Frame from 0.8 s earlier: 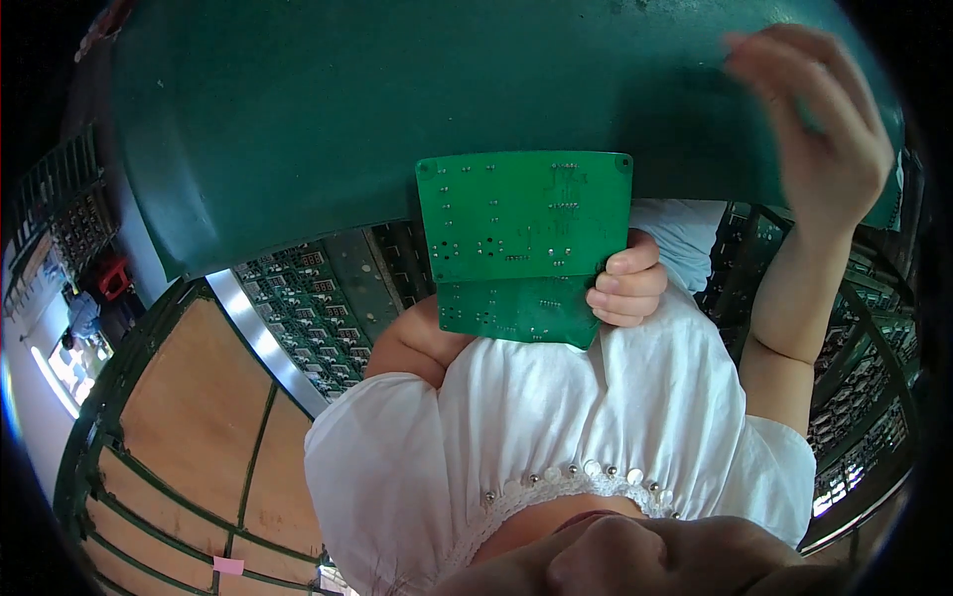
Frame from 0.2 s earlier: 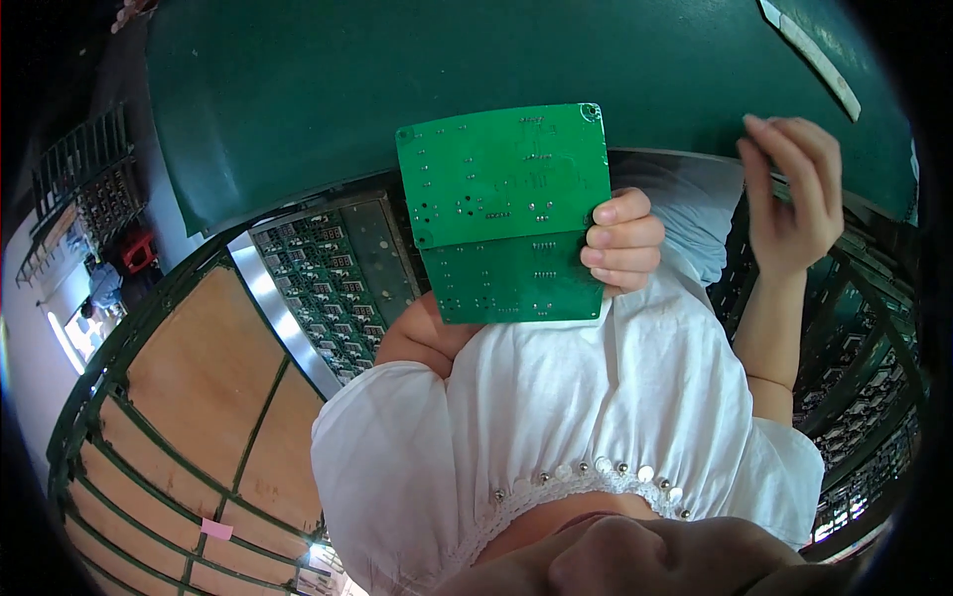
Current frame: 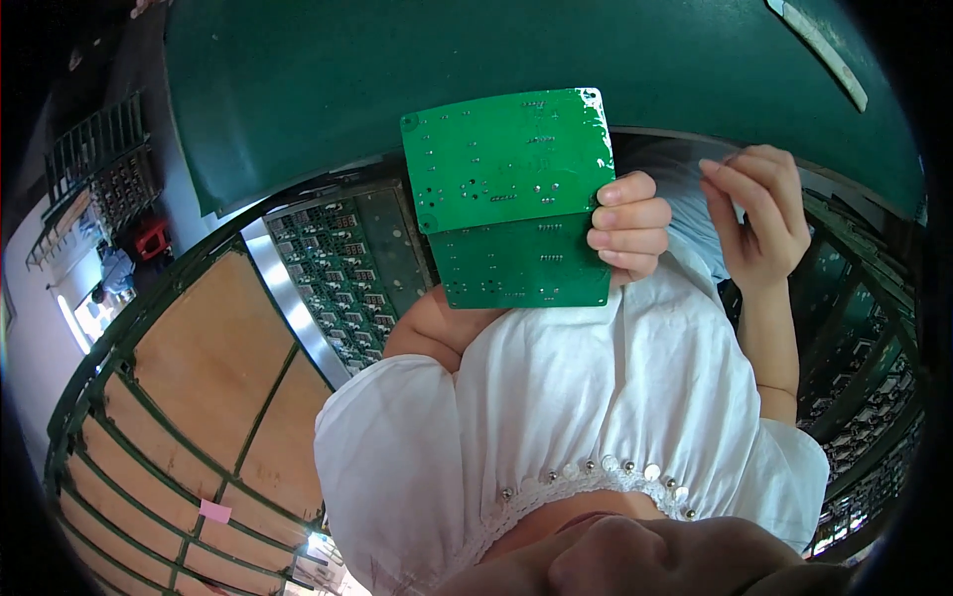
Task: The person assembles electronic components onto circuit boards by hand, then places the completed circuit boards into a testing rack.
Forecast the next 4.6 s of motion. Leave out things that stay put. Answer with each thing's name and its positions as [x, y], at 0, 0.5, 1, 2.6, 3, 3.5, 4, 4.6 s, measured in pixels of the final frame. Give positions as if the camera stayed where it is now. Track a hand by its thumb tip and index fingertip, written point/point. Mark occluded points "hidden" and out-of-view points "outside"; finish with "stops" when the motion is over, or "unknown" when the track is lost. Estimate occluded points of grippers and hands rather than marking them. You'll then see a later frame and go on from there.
green circuit board: [508, 158] [478, 203] [447, 250] [526, 238] [566, 248] [588, 293] [536, 280] [261, 403]
green circuit board: [520, 264] [512, 288] [499, 311] [536, 318] [554, 319] [570, 344] [565, 356] [347, 429]
left hand: [590, 185]/[590, 201] [600, 179]/[581, 187] [595, 185]/[581, 195] [588, 194]/[594, 210] [577, 175]/[609, 192] [602, 183]/[644, 194] [637, 201]/[670, 210] [437, 217]/[448, 197]
right hand: [702, 179]/[714, 165] [661, 228]/[669, 217] [661, 228]/[666, 222] [668, 198]/[669, 189] [661, 225]/[657, 207] [617, 225]/[613, 209] [616, 233]/[622, 218] [583, 198]/[558, 172]

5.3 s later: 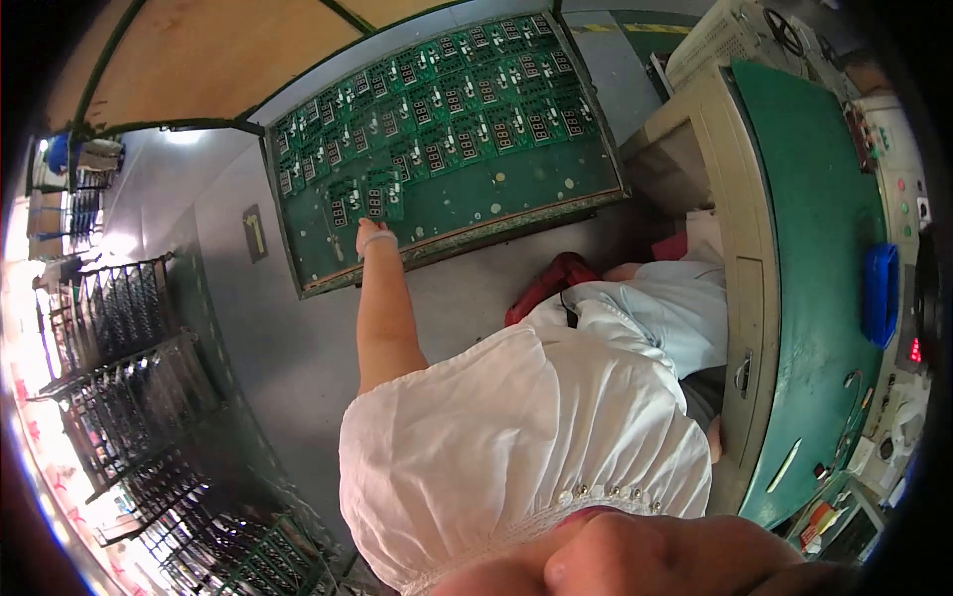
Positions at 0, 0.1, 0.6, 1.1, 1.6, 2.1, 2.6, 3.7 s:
green circuit board: [344, 206] [332, 212] [321, 204] [304, 220] [324, 196] stops
green circuit board: [383, 197] [368, 197] [353, 187] stops
left hand: [380, 216]/[385, 221] [368, 223]/[372, 228] [367, 208]/[368, 211] [352, 209]/[356, 211] [361, 206]/[363, 205] [373, 192]/[372, 192] [369, 199]/[364, 202] [361, 207]/[360, 202]
right hand: [705, 390]/[701, 380] [683, 363]/[677, 355] [611, 300]/[604, 296] [599, 277]/[595, 285] [606, 293]/[597, 290] [614, 284]/[608, 285] [611, 292]/[602, 290] [605, 291]/[600, 293]

